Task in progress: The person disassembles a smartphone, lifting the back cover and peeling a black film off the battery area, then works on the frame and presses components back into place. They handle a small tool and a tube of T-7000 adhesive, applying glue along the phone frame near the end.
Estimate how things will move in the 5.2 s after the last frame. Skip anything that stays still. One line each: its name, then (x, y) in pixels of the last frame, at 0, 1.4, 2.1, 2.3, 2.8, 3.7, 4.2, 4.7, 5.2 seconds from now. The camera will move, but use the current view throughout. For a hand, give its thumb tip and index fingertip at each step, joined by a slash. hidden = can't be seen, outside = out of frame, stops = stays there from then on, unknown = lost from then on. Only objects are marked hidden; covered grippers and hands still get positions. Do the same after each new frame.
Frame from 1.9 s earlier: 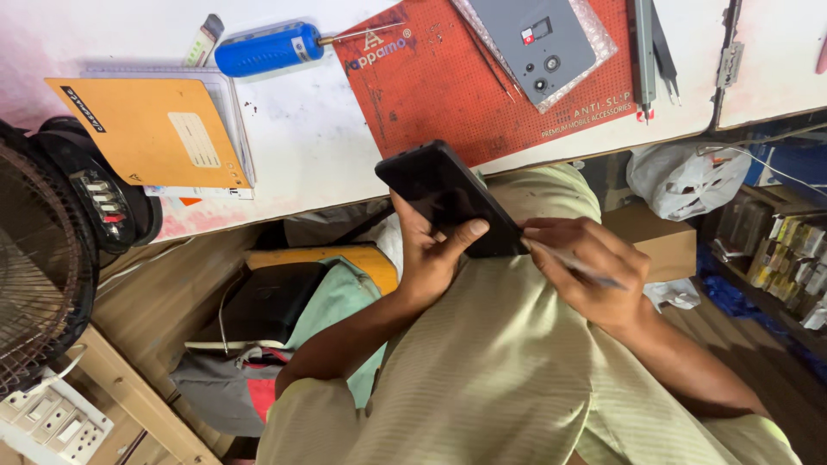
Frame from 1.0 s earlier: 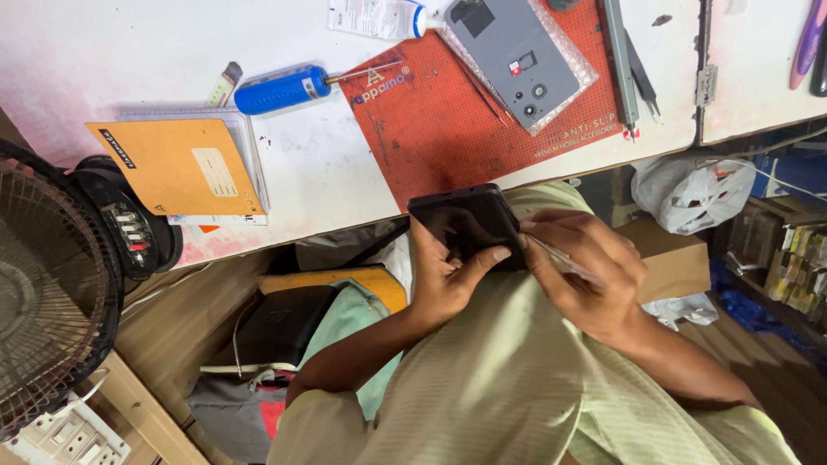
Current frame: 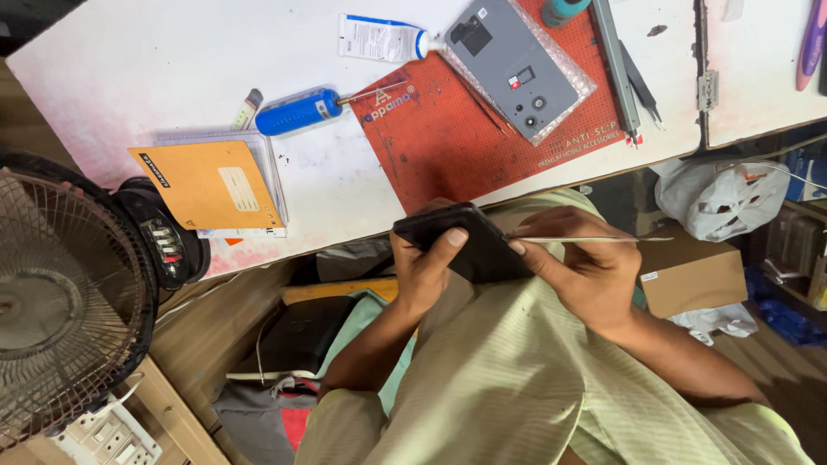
black smartphone with open back: (465, 243) (491, 250) (515, 251) (530, 254) (425, 208) (499, 222) (508, 257) (514, 259) (537, 254)
flat metal pry tool: (588, 239) (623, 283) (637, 313) (720, 299) (491, 123) (484, 119) stops
left hand: (463, 228)/(470, 216) (515, 251)/(505, 233) (548, 265)/(535, 252) (558, 269)/(551, 251) (457, 237)/(434, 206) (469, 199)/(462, 141) (475, 216)/(482, 190) (527, 244)/(528, 207) (553, 247)/(541, 211)
right hand: (518, 248)/(524, 233) (539, 236)/(556, 229) (583, 262)/(576, 228) (610, 258)/(616, 239) (522, 155)/(521, 130) (549, 208)/(503, 170) (547, 256)/(520, 209) (551, 265)/(561, 237) (576, 260)/(588, 234)

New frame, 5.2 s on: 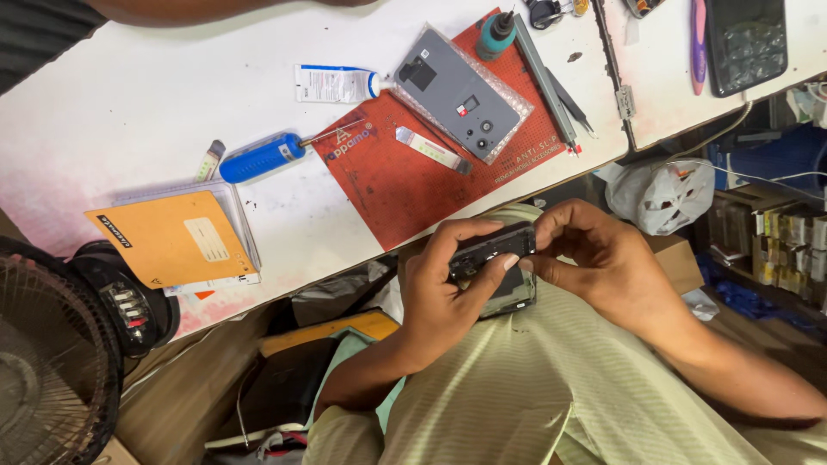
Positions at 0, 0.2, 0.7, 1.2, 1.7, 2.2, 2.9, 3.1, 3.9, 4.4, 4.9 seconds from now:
black smartphone with open back: (498, 267) (503, 267) (508, 264) (514, 264) (512, 265) (478, 262) (460, 269) (473, 263) (502, 253) (519, 250) (527, 242)
left hand: (509, 259)/(493, 227) (515, 257)/(501, 226) (521, 262)/(508, 220) (524, 263)/(514, 230) (519, 264)/(506, 229) (480, 251)/(461, 198) (478, 281)/(441, 247) (486, 275)/(450, 238) (517, 266)/(487, 232) (531, 260)/(505, 221) (539, 250)/(514, 211)
right hand: (535, 268)/(541, 243) (538, 266)/(548, 238) (551, 252)/(555, 232) (553, 253)/(554, 233) (552, 246)/(553, 229) (518, 254)/(513, 229) (509, 276)/(512, 254) (515, 268)/(520, 246) (542, 244)/(554, 225) (563, 232)/(570, 217) (566, 225)/(579, 202)

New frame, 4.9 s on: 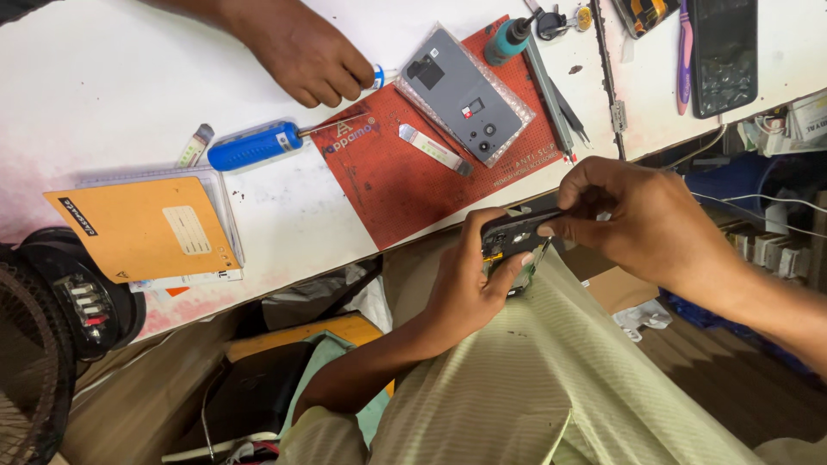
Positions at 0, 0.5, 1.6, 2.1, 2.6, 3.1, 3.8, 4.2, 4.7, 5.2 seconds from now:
black smartphone with open back: (517, 248) (516, 248) (510, 241) (511, 238) (484, 237) (474, 242) (461, 255) (451, 270) (435, 286) (438, 292)
left hand: (527, 256)/(505, 217) (530, 251)/(506, 215) (521, 228)/(496, 186) (524, 226)/(498, 179) (500, 227)/(468, 175) (484, 227)/(452, 181) (468, 247)/(448, 194) (445, 232)/(431, 213) (417, 250)/(406, 229) (420, 261)/(410, 239)
right hand: (555, 233)/(568, 211) (550, 221)/(569, 206) (531, 203)/(532, 179) (521, 207)/(533, 179) (499, 207)/(501, 169) (478, 207)/(478, 174) (498, 200)/(476, 182) (462, 242)/(465, 212) (447, 282)/(446, 246) (448, 287)/(448, 253)

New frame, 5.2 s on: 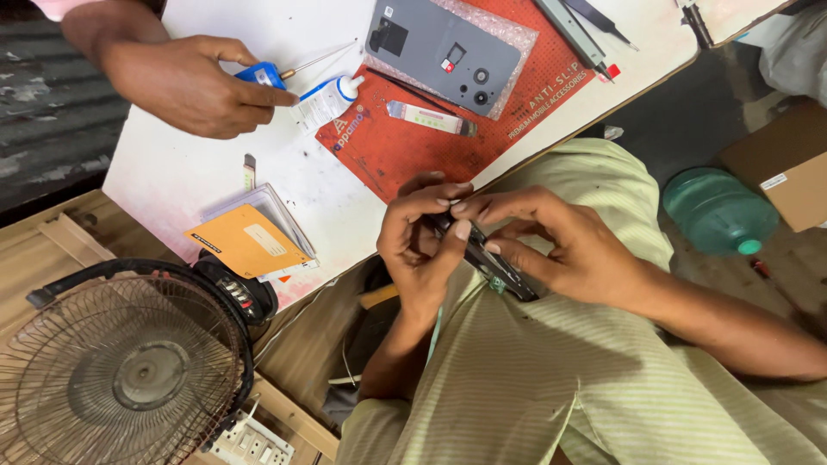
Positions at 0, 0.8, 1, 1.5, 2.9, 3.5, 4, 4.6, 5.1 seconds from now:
black smartphone with open back: (485, 254) (477, 262) (484, 263) (484, 246) (480, 260) (474, 267) (475, 266) (474, 270) (472, 273)
black tweezers: (596, 17) (596, 17) (596, 17) (596, 17) (541, 315) (533, 329) stops
left hand: (464, 222)/(443, 204) (460, 239)/(437, 223) (468, 238)/(447, 221) (465, 212)/(440, 203) (470, 239)/(442, 228) (473, 260)/(441, 246) (474, 261)/(444, 245) (472, 263)/(442, 249) (474, 267)/(441, 252)
right hand: (498, 246)/(486, 212) (496, 268)/(486, 238) (533, 222)/(525, 185) (681, 42)/(679, 28) (521, 295)/(510, 273) (523, 313)/(509, 289) (519, 307)/(513, 291) (521, 311)/(512, 293) (515, 310)/(508, 296)

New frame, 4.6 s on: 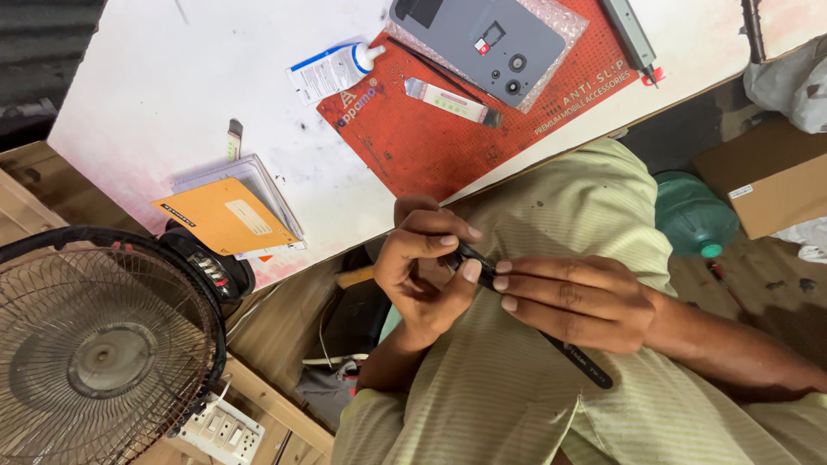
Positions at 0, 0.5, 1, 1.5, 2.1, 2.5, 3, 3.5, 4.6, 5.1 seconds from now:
black smartphone with open back: (479, 266) (477, 269) (476, 271) (476, 271) (475, 271) (477, 271) (476, 272) (475, 271) (496, 249) (505, 193)
black tweezers: (562, 345) (560, 347) (561, 347) (564, 350) (558, 354) (563, 353) (561, 349) (559, 349) (543, 129) (471, 81)
left hand: (477, 258)/(449, 243) (478, 262)/(448, 246) (474, 264)/(445, 246) (473, 264)/(444, 246) (472, 264)/(443, 247) (474, 265)/(446, 247) (473, 264)/(445, 246) (472, 268)/(444, 249) (486, 214)/(458, 202) (481, 165)/(487, 109)
right hand: (523, 311)/(516, 293) (517, 310)/(513, 295) (518, 311)/(513, 297) (521, 316)/(520, 297) (516, 314)/(515, 297) (516, 312)/(515, 296) (515, 308)/(512, 294) (518, 312)/(513, 295) (547, 152)/(556, 121) (555, 80)/(537, 62)

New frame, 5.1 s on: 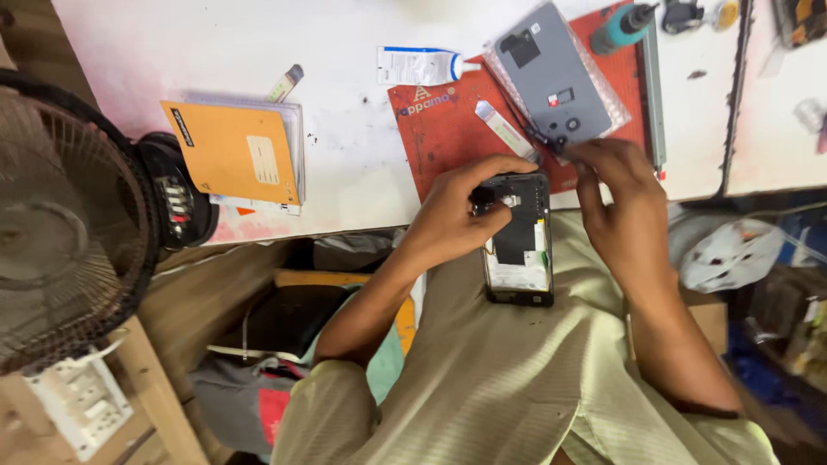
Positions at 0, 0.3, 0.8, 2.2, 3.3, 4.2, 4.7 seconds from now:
black smartphone with open back: (516, 239) (545, 229) (579, 218) (598, 221) (605, 225) (604, 227) (606, 219)
left hand: (503, 209)/(527, 167) (539, 196)/(565, 137) (590, 219)/(576, 136) (614, 219)/(594, 140) (621, 221)/(604, 153) (625, 217)/(606, 152) (626, 204)/(596, 119)
right hand: (582, 167)/(576, 149) (590, 173)/(587, 152) (610, 195)/(639, 144) (609, 186)/(626, 142) (613, 189)/(623, 138) (610, 179)/(608, 139) (611, 166)/(614, 129)

